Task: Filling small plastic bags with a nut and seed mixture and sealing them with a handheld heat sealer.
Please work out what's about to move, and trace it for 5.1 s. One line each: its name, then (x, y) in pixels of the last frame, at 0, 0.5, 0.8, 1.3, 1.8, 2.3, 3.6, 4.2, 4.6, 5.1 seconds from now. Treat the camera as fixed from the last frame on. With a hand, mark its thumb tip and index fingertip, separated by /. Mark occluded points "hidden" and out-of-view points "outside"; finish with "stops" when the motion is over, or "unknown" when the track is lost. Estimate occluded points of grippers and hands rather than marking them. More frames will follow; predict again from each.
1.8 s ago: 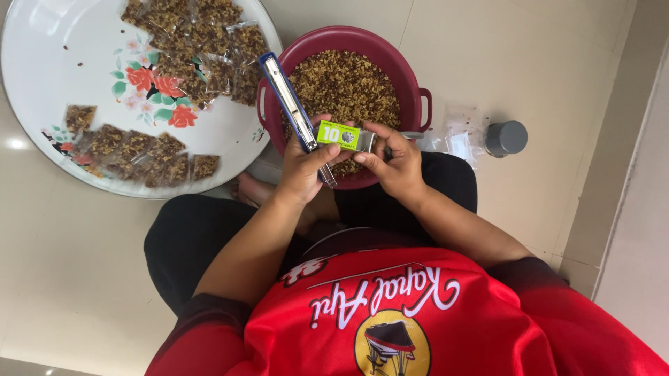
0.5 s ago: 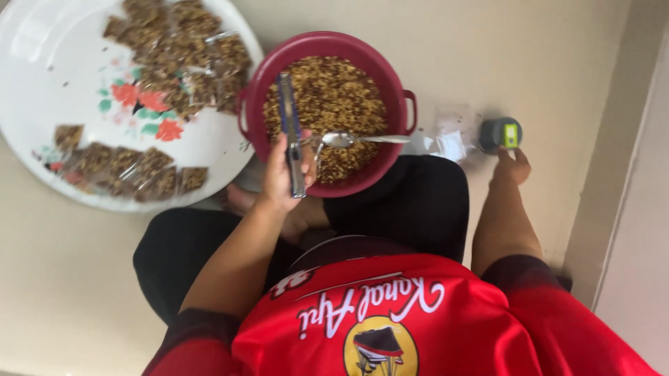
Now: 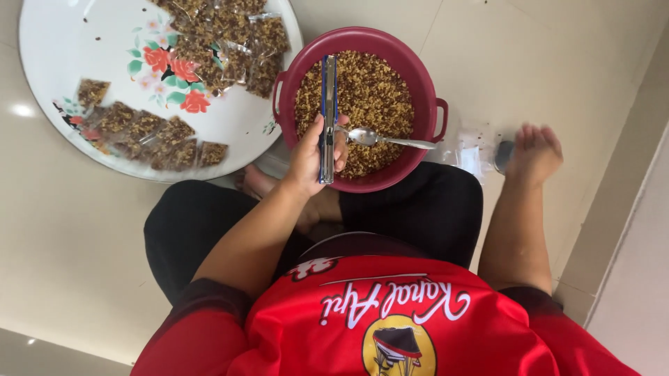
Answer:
blue stapler: (328, 119) (335, 118) (338, 122) (336, 121) (340, 123) (364, 122) (324, 110) (338, 114) (346, 116) (352, 120)
strip of staples: (468, 164) (352, 130) (344, 137) (354, 136) (365, 135) hidden (364, 138) (348, 149) (343, 156) hidden
left hand: (318, 116)/(348, 118) (325, 115)/(353, 122) (331, 114)/(352, 125) (331, 116)/(355, 118) (328, 121)/(358, 130) (359, 151)/(357, 129) (317, 109)/(341, 115) (332, 115)/(353, 123) (342, 118)/(361, 123) (346, 121)/(358, 134)
right hand: (544, 136)/(546, 133) (356, 133)/(360, 125) (344, 145)/(347, 137) (336, 161)/(340, 152) (367, 139)/(365, 127) (362, 142)/(332, 155) (372, 135)/(366, 125) (355, 149)/(350, 142) (352, 152)/(348, 155) (349, 155)/(344, 154)

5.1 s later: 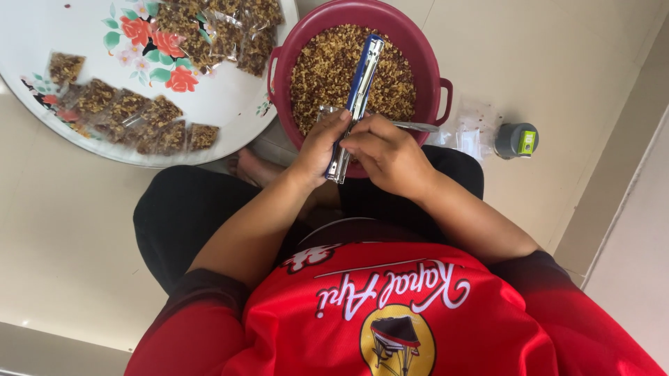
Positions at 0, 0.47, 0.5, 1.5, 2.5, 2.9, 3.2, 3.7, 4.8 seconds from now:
blue stapler: (354, 108) (353, 107) (352, 107) (362, 137) (344, 143) (349, 141) (386, 137) (373, 121) (389, 111)
small clear bag of nut mix: (326, 114) (326, 114) (326, 114) (326, 114) (326, 114) (326, 114) (326, 114) (336, 129) (349, 138)
left hand: (348, 109)/(360, 123) (342, 110)/(369, 115) (343, 109)/(370, 114) (351, 116)/(357, 146) (339, 110)/(373, 121) (337, 109)/(360, 111) (341, 120)/(343, 106) (329, 116)/(329, 98) (339, 130)/(342, 129)
right hand: (353, 144)/(347, 143) (364, 148)/(344, 142) (363, 148)/(345, 142) (388, 123)/(403, 91) (332, 195)/(323, 176) (344, 167)/(338, 148) (375, 141)/(372, 127) (367, 132)/(379, 99) (358, 129)/(365, 106)

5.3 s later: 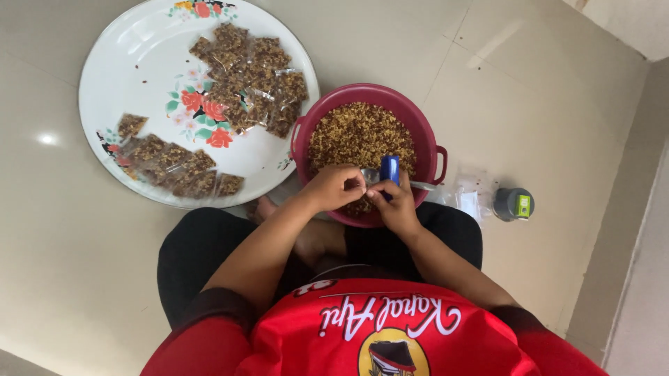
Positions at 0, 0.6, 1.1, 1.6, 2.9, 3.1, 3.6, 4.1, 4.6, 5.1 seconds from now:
blue stapler: (389, 175) (392, 173) (393, 173) (405, 167) (394, 171) stops
small clear bag of nut mix: (362, 195) (363, 191) (363, 181) (363, 185) stops
left hand: (364, 194)/(363, 187) (371, 192)/(369, 188) (365, 186)/(365, 181) (368, 189)/(368, 185) (371, 193)/(369, 190) (370, 191)/(368, 190) (378, 209)/(373, 180) (376, 204)/(372, 186) stops
right hand: (368, 194)/(370, 190) (370, 189)/(374, 188) (383, 184)/(393, 161) (408, 172)/(402, 163) (391, 176)/(387, 171) (390, 177)/(387, 170) (390, 181)/(390, 172) (387, 184)/(390, 175) stops

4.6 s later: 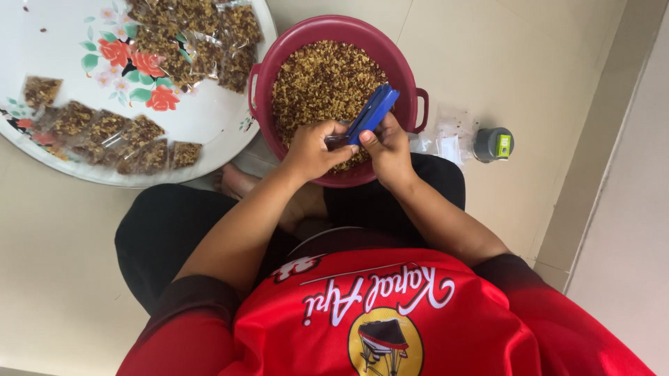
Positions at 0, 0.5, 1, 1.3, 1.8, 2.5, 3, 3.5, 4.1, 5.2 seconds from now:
blue stapler: (372, 115) (371, 114) (371, 114) (373, 113) (373, 114) (372, 115) (371, 114) (370, 116) (375, 115) (357, 131)
small clear bag of nut mix: (339, 144) (338, 142) (337, 142) (338, 143) (337, 142) (337, 142) (335, 142) (335, 143) (337, 143) (335, 111)
left hand: (352, 151)/(348, 134) (352, 153)/(348, 137) (352, 152)/(349, 137) (352, 152)/(349, 136) (352, 152)/(349, 136) (351, 152)/(348, 136) (351, 153)/(348, 136) (357, 154)/(346, 135) (360, 156)/(350, 133) (340, 133)/(336, 114)
right hand: (362, 128)/(365, 116) (362, 130)/(364, 114) (362, 129)/(363, 112) (362, 130)/(364, 115) (362, 129)/(364, 115) (360, 129)/(363, 114) (360, 130)/(362, 114) (359, 133)/(361, 116) (364, 132)/(368, 117) (351, 145)/(359, 119)

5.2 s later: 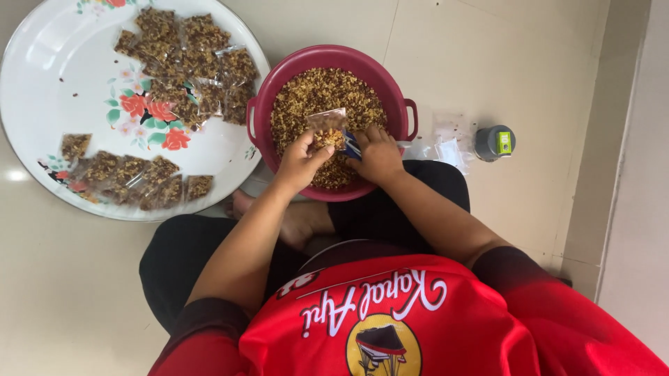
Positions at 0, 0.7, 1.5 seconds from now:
small clear bag of nut mix: (327, 131) (325, 144) (332, 141)
left hand: (333, 150)/(329, 133) (331, 159)/(322, 154) (323, 153)/(322, 158)
right hand: (350, 160)/(356, 135) (324, 157)/(335, 169) (320, 159)/(331, 176)

